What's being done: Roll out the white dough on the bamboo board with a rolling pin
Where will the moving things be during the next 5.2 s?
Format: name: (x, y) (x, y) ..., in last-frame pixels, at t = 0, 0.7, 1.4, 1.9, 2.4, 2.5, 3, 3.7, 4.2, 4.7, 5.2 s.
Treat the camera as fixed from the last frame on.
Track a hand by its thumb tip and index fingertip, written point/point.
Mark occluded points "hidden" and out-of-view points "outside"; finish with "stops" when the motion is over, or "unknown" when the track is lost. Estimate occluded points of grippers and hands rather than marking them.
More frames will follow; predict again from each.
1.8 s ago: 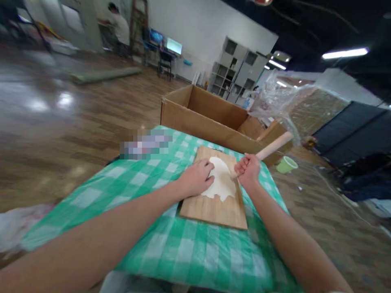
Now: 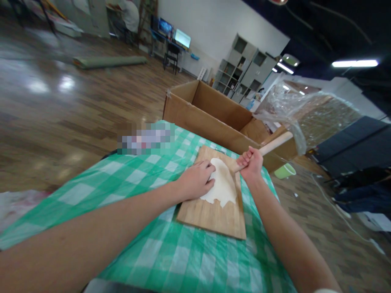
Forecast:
wooden rolling pin: (263, 151) (250, 145) (268, 152) (243, 153) (225, 183) (222, 186) (224, 178) (220, 160) (220, 157) (223, 167) (224, 186)
left hand: (213, 179)/(216, 174) (214, 179)/(214, 176) (214, 179)/(215, 176) (214, 179)/(215, 176) (212, 169)/(213, 166) (214, 176)/(212, 175) (220, 170)/(214, 162) unknown
right hand: (246, 147)/(250, 158) (237, 145)/(244, 156) (243, 155)/(249, 166) (231, 163)/(237, 173) (228, 189)/(233, 191) (230, 188)/(231, 187) (229, 173)/(230, 169) (225, 157)/(224, 156) (226, 152)/(224, 150) (227, 164)/(228, 161) (225, 200)/(230, 181)

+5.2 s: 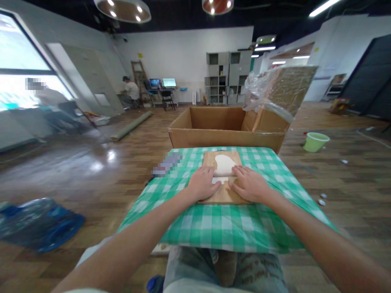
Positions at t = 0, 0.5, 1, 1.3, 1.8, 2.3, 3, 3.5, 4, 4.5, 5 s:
wooden rolling pin: (224, 173) (226, 181) (226, 184) (235, 186) (265, 174) (258, 179) (253, 177) stops
flat white dough sheet: (224, 168) (224, 168) (224, 168) (226, 172) (228, 179) (223, 183) (222, 180) (221, 182) (221, 182) (222, 182) (224, 184)
left hand: (220, 182)/(216, 172) (217, 191)/(217, 180) (215, 187)/(217, 182) (222, 165)/(222, 159) (235, 170)/(225, 162) (224, 170)/(221, 174) (220, 165)/(218, 171) (222, 167)/(220, 174) (221, 166)/(217, 174) (222, 166)/(219, 174) (222, 168)/(222, 174)
right hand: (231, 184)/(233, 169) (240, 190)/(239, 189) (237, 187)/(236, 184) (254, 190)/(253, 190) (275, 181)/(276, 183) (252, 168)/(260, 175) (220, 164)/(223, 172) stops

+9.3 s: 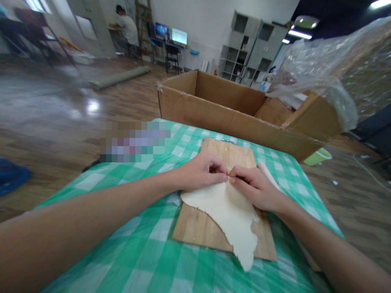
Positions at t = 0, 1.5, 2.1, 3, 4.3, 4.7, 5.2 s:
flat white dough sheet: (228, 211) (233, 203) (231, 214) (231, 210) (233, 211) stops
left hand: (228, 180)/(223, 183) (231, 175)/(228, 179) (226, 182)/(221, 186) (233, 177)/(231, 172) (229, 176)/(228, 179) (231, 172)/(223, 179) (231, 172)/(224, 178)
right hand: (230, 180)/(233, 189) (235, 171)/(238, 181) (230, 182)/(235, 192) (231, 174)/(234, 187) (230, 174)/(231, 183) (233, 173)/(238, 185) (232, 173)/(242, 189)

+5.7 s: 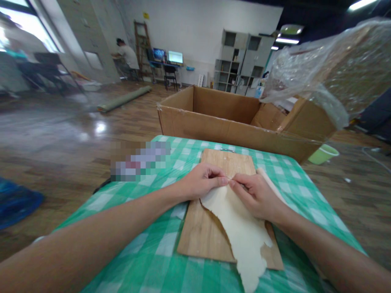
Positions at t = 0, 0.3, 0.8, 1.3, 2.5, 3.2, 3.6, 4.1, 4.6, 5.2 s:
flat white dough sheet: (239, 221) (242, 221) (243, 221) (241, 215) (241, 225) (241, 234) (232, 219) (231, 226) (232, 219) (228, 213)
left hand: (231, 182)/(225, 190) (227, 181)/(222, 186) (229, 179)/(221, 187) (227, 174)/(222, 180) (232, 179)/(224, 190) (235, 180)/(228, 191) (228, 173)/(220, 187) (234, 179)/(223, 189) (233, 177)/(225, 189) (230, 173)/(223, 186)
right hand: (230, 184)/(241, 197) (230, 184)/(238, 196) (231, 182)/(239, 195) (234, 176)/(238, 189) (232, 175)/(230, 181) (233, 175)/(235, 187) (234, 172)/(235, 186) (230, 177)/(232, 187) (233, 174)/(236, 187) (237, 170)/(236, 183)

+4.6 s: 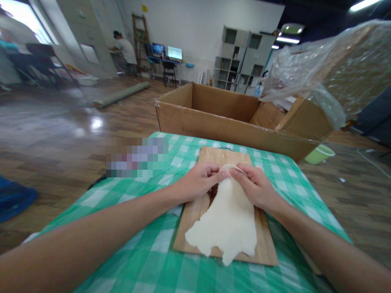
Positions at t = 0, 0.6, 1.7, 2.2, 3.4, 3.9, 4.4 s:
flat white dough sheet: (229, 216) (225, 210) (216, 205) (218, 203) (217, 203) (215, 199) (215, 206)
left hand: (231, 174)/(222, 186) (227, 170)/(221, 184) (228, 167)/(227, 173) (227, 171)/(223, 179) (228, 170)/(227, 178) (228, 170)/(227, 173) (231, 178)/(227, 182)
right hand: (230, 171)/(233, 185) (235, 168)/(233, 180) (232, 171)/(230, 185) (233, 170)/(232, 187) (232, 172)/(229, 184) (233, 170)/(225, 176) (227, 176)/(224, 181)

